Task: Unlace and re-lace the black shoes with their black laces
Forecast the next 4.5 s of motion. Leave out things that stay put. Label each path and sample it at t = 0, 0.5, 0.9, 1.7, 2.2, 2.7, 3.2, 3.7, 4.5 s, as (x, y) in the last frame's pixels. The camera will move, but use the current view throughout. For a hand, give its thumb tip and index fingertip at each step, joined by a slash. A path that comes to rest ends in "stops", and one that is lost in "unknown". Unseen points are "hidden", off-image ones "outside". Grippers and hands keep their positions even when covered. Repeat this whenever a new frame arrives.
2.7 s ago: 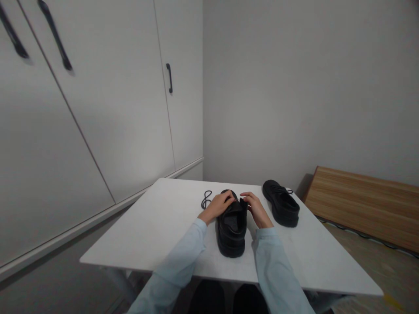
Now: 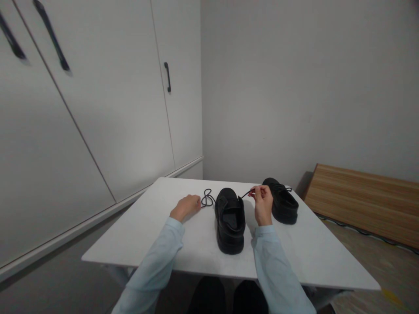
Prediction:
black shoelace: (208, 200) (216, 197) (238, 193) (238, 193) (234, 190) (230, 183) (231, 174) (229, 159) (236, 147)
left hand: (197, 207)/(199, 208) (223, 186)/(223, 186) (238, 192)/(236, 186) (241, 198)/(236, 192) (237, 190)/(236, 189) (237, 172)/(234, 172) (241, 151)/(240, 150) (240, 129)/(240, 127) (238, 101)/(241, 98)
right hand: (257, 186)/(256, 189) (245, 189)/(244, 192) (242, 190)/(242, 193) (240, 192)/(240, 194) (235, 200)/(233, 192) (233, 202)/(233, 194) stops

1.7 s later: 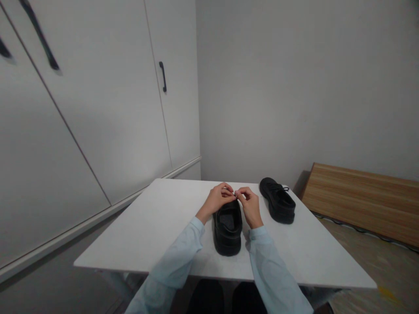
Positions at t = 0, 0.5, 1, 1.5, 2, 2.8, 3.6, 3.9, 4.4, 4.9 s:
black shoelace: (234, 194) (230, 190) (226, 183) (227, 174) (224, 159) (231, 147) (222, 153) (208, 166) (204, 196) (205, 205)
left hand: (238, 198)/(232, 193) (233, 190)/(232, 189) (233, 172)/(230, 172) (237, 151)/(236, 151) (234, 128)/(235, 127) (233, 100)/(236, 97) (220, 114)/(220, 112) (213, 132)/(213, 130) (215, 171)/(217, 171) (215, 197)/(216, 198)
right hand: (236, 192)/(237, 195) (231, 200)/(230, 192) (229, 203)/(229, 195) (230, 203)/(230, 195) (230, 203)/(231, 195) (230, 204)/(231, 195) (231, 203)/(232, 193) (231, 201)/(234, 186) (229, 202)/(226, 198) (230, 202)/(225, 201)

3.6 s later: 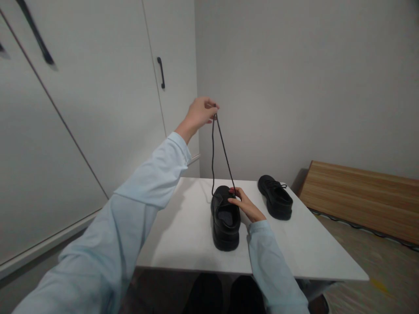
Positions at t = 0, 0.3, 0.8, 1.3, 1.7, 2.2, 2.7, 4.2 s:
black shoelace: (221, 150) (207, 164) (203, 193) (204, 202) (190, 194) (190, 194) (191, 194) (236, 192)
left hand: (219, 112)/(218, 109) (212, 129)/(212, 128) (214, 169)/(216, 169) (214, 194)/(215, 195) (216, 199)/(217, 199) (217, 198)/(218, 198) (219, 199)/(218, 196) (217, 192)/(217, 188)
right hand: (230, 200)/(230, 190) (230, 198)/(233, 184) (228, 199)/(225, 195) (229, 199)/(224, 198) (228, 201)/(223, 197) (225, 203)/(221, 199) (223, 201)/(222, 201) (264, 183)/(262, 185)

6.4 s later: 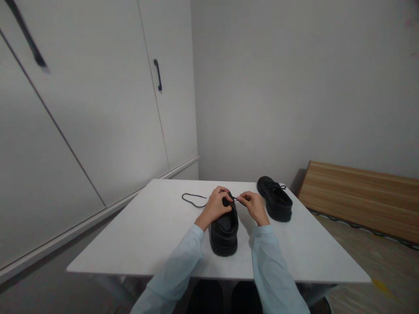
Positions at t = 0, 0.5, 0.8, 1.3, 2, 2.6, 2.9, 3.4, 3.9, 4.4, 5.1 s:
black shoelace: (237, 200) (236, 199) (235, 199) (234, 200) (197, 202) (211, 192) (207, 197) (206, 196) (206, 199) (213, 204) (219, 204)
left hand: (229, 206)/(232, 202) (229, 206)/(232, 202) (229, 206)/(232, 202) (230, 204)/(231, 200) (229, 196)/(228, 198) (203, 179)/(203, 181) (199, 178)/(198, 179) (189, 177)/(187, 178) (210, 187)/(208, 187) (221, 204)/(217, 203) (223, 205)/(220, 203)
right hand: (236, 197)/(238, 200) (235, 197)/(236, 201) (234, 198)/(236, 202) (233, 197)/(235, 202) (230, 207)/(230, 190) (229, 208)/(230, 191) (229, 208)/(229, 191) (229, 208)/(228, 192) (229, 207)/(228, 193) (225, 205)/(223, 205) (222, 207)/(222, 207)

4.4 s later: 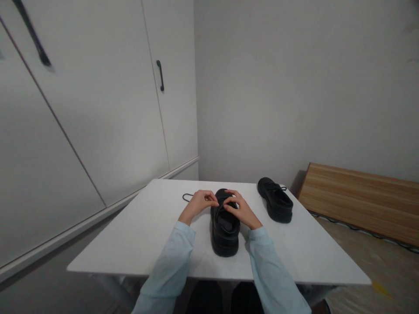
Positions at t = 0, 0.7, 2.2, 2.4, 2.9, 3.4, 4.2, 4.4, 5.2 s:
black shoelace: (213, 205) (218, 205) (229, 205) (230, 205) (228, 208) (210, 203) (206, 205) (207, 203) (227, 193)
left hand: (221, 205)/(217, 204) (223, 206)/(220, 204) (223, 212)/(223, 200) (224, 212)/(223, 201) (223, 210)/(223, 198) (203, 193)/(205, 192) (202, 196)/(201, 197) (205, 193)/(205, 193) (224, 193)/(225, 194)
right hand: (224, 206)/(223, 206) (221, 208)/(222, 208) (243, 190)/(239, 196) (243, 192)/(240, 199) (238, 206)/(236, 209) (243, 190)/(239, 193) (236, 192)/(234, 195) (236, 191)/(234, 193) (231, 194)/(228, 191)

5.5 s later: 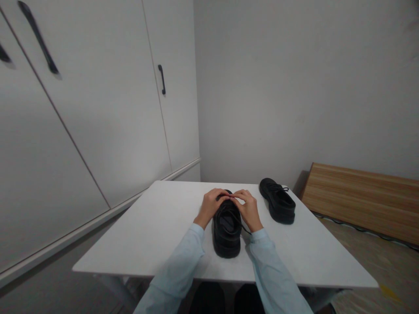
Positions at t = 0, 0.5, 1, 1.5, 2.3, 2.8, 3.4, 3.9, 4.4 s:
black shoelace: (230, 197) (233, 191) (236, 193) (235, 196) (235, 202) (236, 203) (231, 201) (234, 193) (232, 198)
left hand: (228, 196)/(229, 196) (228, 196)/(227, 191) (229, 200)/(228, 199) (230, 204)/(231, 203) (231, 205)/(232, 203) (232, 204)/(231, 204) (224, 193)/(226, 197) (213, 184)/(214, 189) (210, 183)/(211, 188)
right hand: (231, 197)/(228, 197) (237, 193)/(236, 193) (238, 196)/(239, 196) (235, 199)/(237, 199) (238, 200)/(238, 205) (239, 196)/(237, 204) (232, 198)/(232, 198) (239, 196)/(241, 196) (238, 195)/(240, 194)

